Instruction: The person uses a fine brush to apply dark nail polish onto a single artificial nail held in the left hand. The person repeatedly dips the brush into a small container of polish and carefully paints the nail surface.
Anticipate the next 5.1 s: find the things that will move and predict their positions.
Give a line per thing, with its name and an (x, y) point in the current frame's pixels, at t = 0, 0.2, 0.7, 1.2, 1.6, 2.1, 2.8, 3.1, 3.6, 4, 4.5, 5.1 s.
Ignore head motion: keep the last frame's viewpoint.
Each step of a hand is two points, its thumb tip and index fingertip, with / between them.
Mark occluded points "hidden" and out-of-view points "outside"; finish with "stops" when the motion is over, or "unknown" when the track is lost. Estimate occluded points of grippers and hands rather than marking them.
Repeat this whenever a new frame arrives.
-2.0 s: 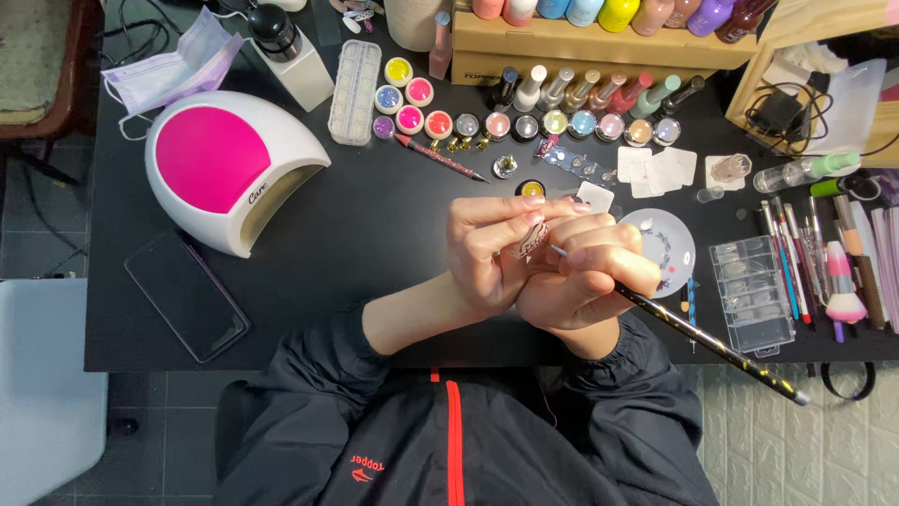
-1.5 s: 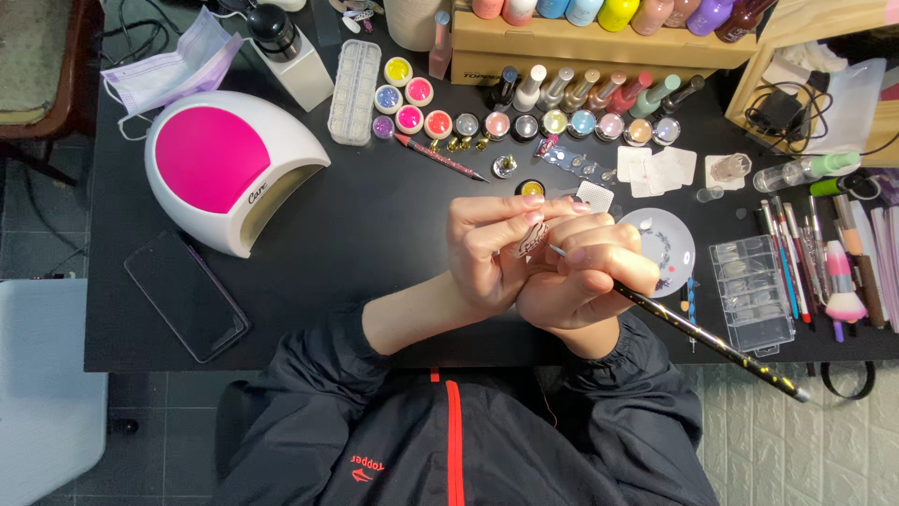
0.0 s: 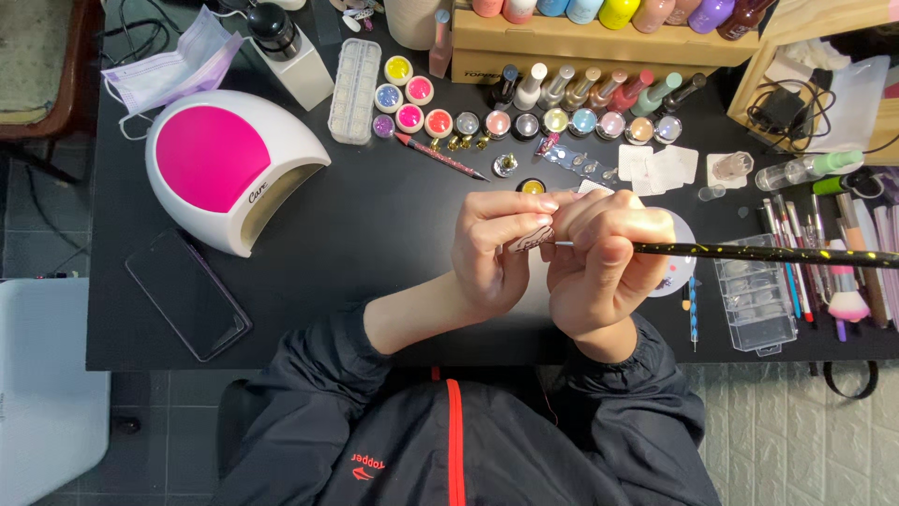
black nail art brush with gold flecks: (730, 252) (731, 251) (729, 256) (731, 257) (731, 260) (730, 261) (730, 262) (728, 263) (728, 262) (730, 264) (735, 261) (821, 290)
left hand: (524, 228)/(544, 220) (523, 228)/(543, 219) (522, 229)/(543, 222) (519, 229)/(543, 221) (521, 228)/(542, 223) (521, 231)/(541, 220) (522, 227)/(542, 221) (521, 230)/(541, 222) (521, 230)/(541, 222) (522, 227)/(544, 221) (521, 229)/(542, 221) (543, 225)/(546, 228)
right hand: (617, 240)/(590, 246) (614, 239)/(587, 244) (611, 241)/(590, 242) (615, 243)/(592, 244) (617, 244)/(594, 245) (618, 243)/(597, 243) (622, 244)/(597, 245) (619, 246)/(592, 247) (617, 249)/(592, 249) (618, 246)/(593, 246) (630, 247)/(605, 247) (772, 272)/(726, 256)

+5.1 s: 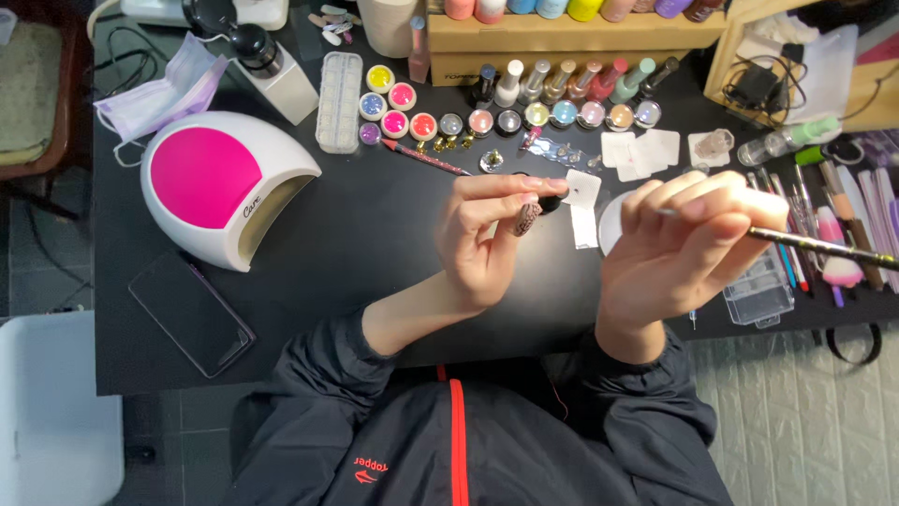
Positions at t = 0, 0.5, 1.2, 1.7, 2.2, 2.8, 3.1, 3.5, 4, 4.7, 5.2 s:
black nail art brush with gold flecks: (787, 239) (765, 281) (718, 269) (717, 272) (720, 271) (818, 278) (818, 250) (708, 224) (680, 224) (687, 231) (691, 232)
left hand: (523, 206)/(526, 207) (560, 226)/(555, 224) (550, 226)/(551, 223) (547, 226)/(553, 222) (546, 226)/(557, 224) (544, 235)/(548, 230) (553, 227)/(558, 225) (507, 200)/(522, 201) (501, 192)/(516, 191) (502, 204)/(523, 204) (497, 207)/(517, 208)
right hand: (738, 226)/(699, 218) (721, 252)/(701, 258) (682, 259)/(673, 263) (685, 258)/(674, 263) (683, 260)/(676, 265) (768, 255)/(743, 260) (760, 243)/(716, 237) (659, 219)/(602, 217) (614, 218)/(568, 217) (593, 222)/(555, 220) (589, 221)/(559, 219)

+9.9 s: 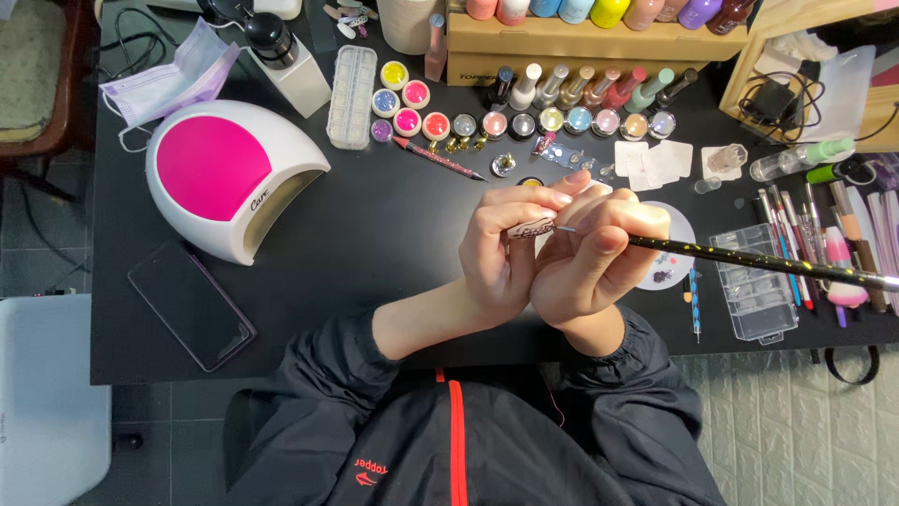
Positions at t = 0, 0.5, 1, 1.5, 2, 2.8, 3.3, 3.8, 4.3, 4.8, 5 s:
black nail art brush with gold flecks: (726, 256) (728, 260) (730, 263) (727, 265) (730, 266) (729, 265) (716, 271) (660, 294) (643, 291) stops
left hand: (526, 211)/(547, 216) (525, 213)/(545, 218) (527, 218)/(549, 219) (526, 215)/(548, 219) (529, 217)/(549, 220) (528, 216)/(548, 220) (529, 218)/(547, 220) (529, 218)/(532, 222) (522, 205)/(529, 206) (518, 190)/(528, 189) (522, 194)/(530, 191)
right hand: (616, 231)/(589, 226) (620, 236)/(595, 226) (621, 239)/(594, 230) (620, 238)/(593, 229) (621, 242)/(594, 233) (620, 241)/(595, 234) (634, 248)/(600, 239) (628, 261)/(600, 239) (584, 243)/(582, 226) (568, 228)/(566, 216) (569, 231)/(567, 221)

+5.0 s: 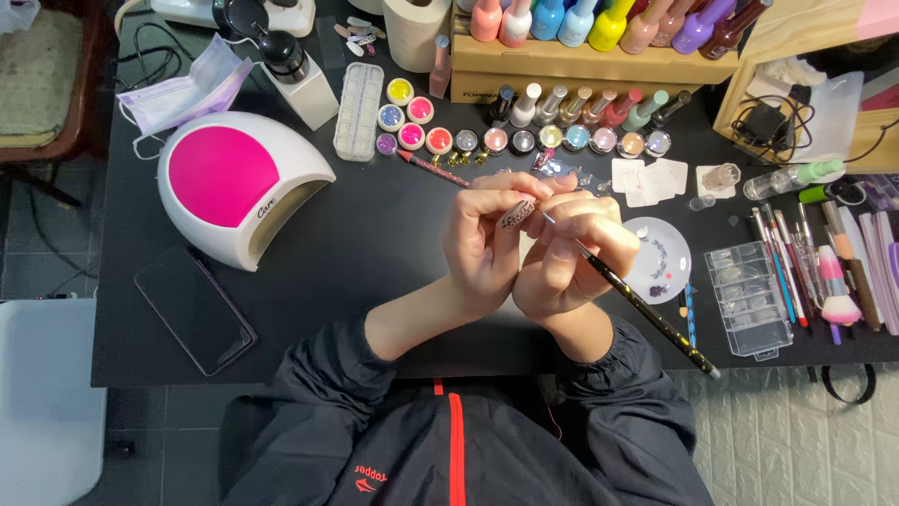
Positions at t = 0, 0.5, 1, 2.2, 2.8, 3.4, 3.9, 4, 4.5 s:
black nail art brush with gold flecks: (629, 294) (634, 305) stops

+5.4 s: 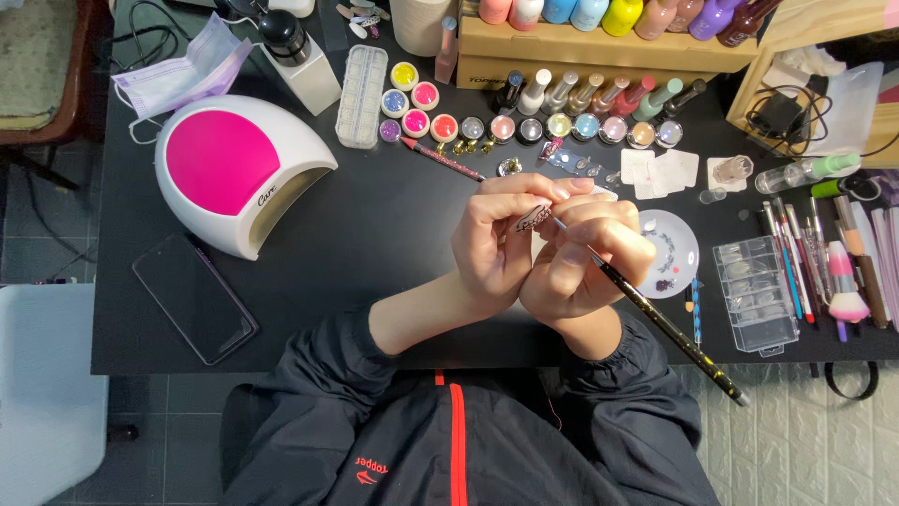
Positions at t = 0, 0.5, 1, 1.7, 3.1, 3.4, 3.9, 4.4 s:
black nail art brush with gold flecks: (650, 311) (650, 311) (653, 315) (651, 315) (660, 305) (671, 275) (691, 252) (709, 243)
left hand: (534, 208)/(544, 204) (538, 211)/(545, 205) (535, 209)/(544, 208) (535, 210)/(544, 206) (530, 205)/(536, 205) (535, 201)/(539, 204) (541, 200)/(547, 204) (551, 203)/(556, 208)
right hand: (577, 238)/(575, 238) (579, 237)/(576, 238) (577, 242)/(576, 244) (579, 242)/(577, 244) (587, 250)/(585, 243) (611, 236)/(603, 226) (639, 225)/(608, 217) (646, 223)/(607, 219)

